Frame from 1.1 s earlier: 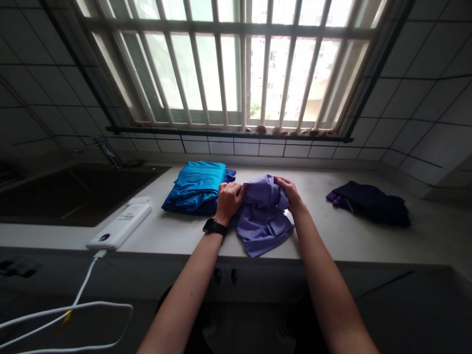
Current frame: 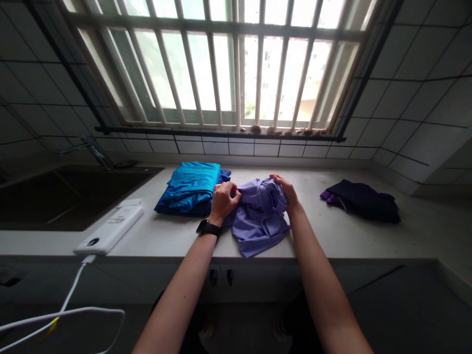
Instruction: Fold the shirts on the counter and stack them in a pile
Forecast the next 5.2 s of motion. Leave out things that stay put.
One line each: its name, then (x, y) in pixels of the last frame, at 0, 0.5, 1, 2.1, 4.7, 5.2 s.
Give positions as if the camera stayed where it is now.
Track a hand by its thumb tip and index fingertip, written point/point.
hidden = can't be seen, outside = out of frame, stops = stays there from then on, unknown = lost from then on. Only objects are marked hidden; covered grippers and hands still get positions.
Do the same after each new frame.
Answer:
lavender printed T-shirt: (259, 214) (259, 214) (259, 215) (260, 213) (253, 228) (253, 237)
left hand: (236, 191)/(237, 193) (234, 193)/(232, 194) (234, 193)/(232, 194) (235, 194)/(234, 194) (245, 187)/(246, 197) (197, 126)/(184, 146)
right hand: (273, 178)/(271, 177) (273, 177)/(270, 176) (274, 176)/(270, 176) (272, 175)/(268, 176) (263, 200)/(262, 197) (289, 179)/(292, 175)

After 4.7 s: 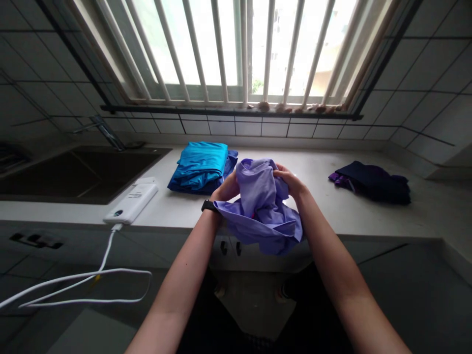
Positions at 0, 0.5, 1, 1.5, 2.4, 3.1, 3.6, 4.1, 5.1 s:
lavender printed T-shirt: (260, 205) (261, 210) (258, 204) (258, 214) (263, 210) (263, 212) (265, 214) (262, 210) (261, 210)
left hand: (253, 165)/(253, 175) (204, 95)/(192, 117) (212, 137)/(213, 145) (250, 193)/(248, 182) (249, 183)/(248, 177) (249, 182)/(248, 177) (249, 182)/(248, 177) (248, 181)/(242, 177) (247, 182)/(242, 177)
right hand: (270, 177)/(269, 175) (299, 154)/(302, 150) (303, 138)/(302, 140) (267, 186)/(268, 175) (315, 194)/(318, 193) (285, 179)/(286, 174) (308, 190)/(305, 181) (262, 176)/(263, 171) (265, 185)/(268, 178)

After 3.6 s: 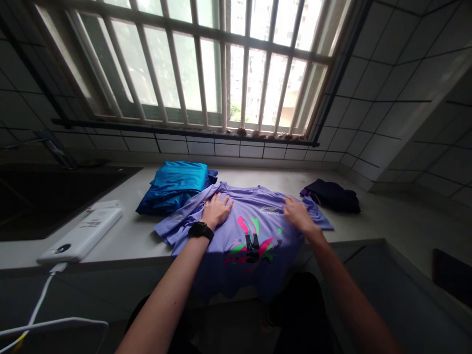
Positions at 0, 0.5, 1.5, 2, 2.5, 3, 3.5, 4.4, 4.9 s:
left hand: (230, 202)/(229, 197) (229, 201)/(223, 197) (228, 202)/(222, 197) (232, 204)/(233, 198) (232, 204)/(233, 198) (232, 203)/(233, 198) (232, 204)/(233, 198) (185, 199)/(178, 198) (163, 200)/(164, 206)
right hand: (284, 206)/(281, 198) (243, 195)/(243, 190) (246, 204)/(248, 197) (291, 197)/(290, 191) (298, 195)/(297, 194) (275, 212)/(274, 200) (266, 193)/(263, 195) (262, 206)/(262, 199) (262, 206)/(261, 198)

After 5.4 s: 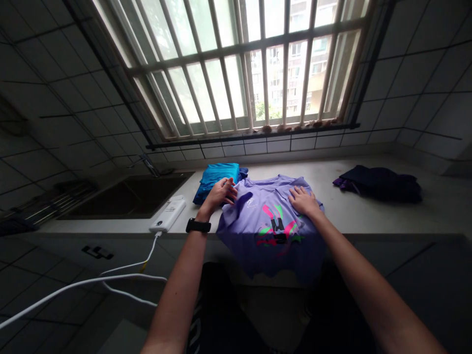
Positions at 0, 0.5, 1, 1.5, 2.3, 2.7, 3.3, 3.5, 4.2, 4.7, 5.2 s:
lavender printed T-shirt: (271, 219) (274, 219) (278, 218) (281, 216) stops
left hand: (232, 179)/(232, 186) (254, 209)/(256, 204) (253, 194)/(254, 190) (241, 181)/(244, 181) (257, 190)/(260, 181) (261, 195)/(262, 188) (262, 194)/(262, 197) (257, 184)/(260, 186) (262, 192)/(262, 195) stops
right hand: (289, 196)/(289, 189) (289, 195)/(289, 189) (301, 189)/(301, 183) (302, 188)/(302, 182) (293, 191)/(292, 185) stops

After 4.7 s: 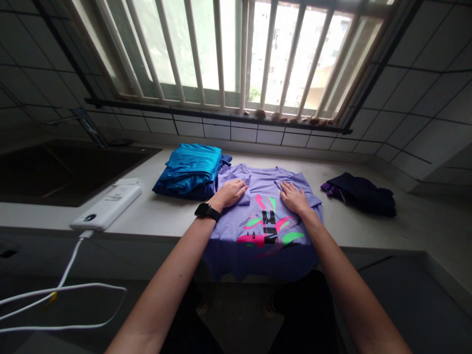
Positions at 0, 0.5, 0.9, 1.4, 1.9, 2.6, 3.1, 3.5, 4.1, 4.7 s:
left hand: (246, 188)/(245, 191) (246, 188)/(245, 191) (246, 188)/(245, 191) (246, 188)/(245, 192) (246, 188)/(245, 191) (237, 171)/(237, 173) (237, 168)/(237, 168) (240, 161)/(243, 162) (242, 230)/(251, 220) (243, 194)/(254, 190)
right hand: (281, 192)/(279, 184) (279, 192)/(279, 183) (278, 192)/(279, 183) (280, 192)/(279, 184) (282, 191)/(279, 185) (292, 181)/(283, 181) (292, 181)/(282, 181) (289, 180)/(290, 185) (290, 180)/(292, 173) (288, 170)/(289, 174)

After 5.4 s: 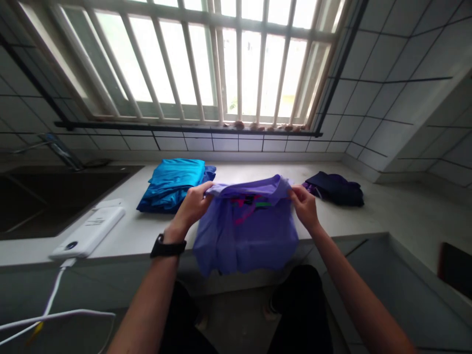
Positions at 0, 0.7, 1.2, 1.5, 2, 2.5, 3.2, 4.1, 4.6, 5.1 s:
lavender printed T-shirt: (249, 218) (250, 226) (255, 206) (256, 209) (256, 216) (257, 205) (257, 223) (259, 222) (257, 224) (257, 218)
left hand: (218, 190)/(221, 192) (219, 240)/(232, 229) (233, 196)/(235, 197) (225, 204)/(230, 204) (222, 250)/(223, 252) (218, 176)/(219, 182) (231, 213)/(233, 199) (231, 206)/(222, 203) (239, 229)/(236, 219) (248, 220)/(247, 206)
right hand: (287, 190)/(283, 193) (271, 228)/(265, 217) (271, 192)/(268, 189) (283, 211)/(284, 213) (293, 234)/(295, 238) (300, 176)/(299, 179) (285, 208)/(283, 195) (277, 193)/(279, 185) (262, 186)/(258, 180) (263, 195)/(265, 193)

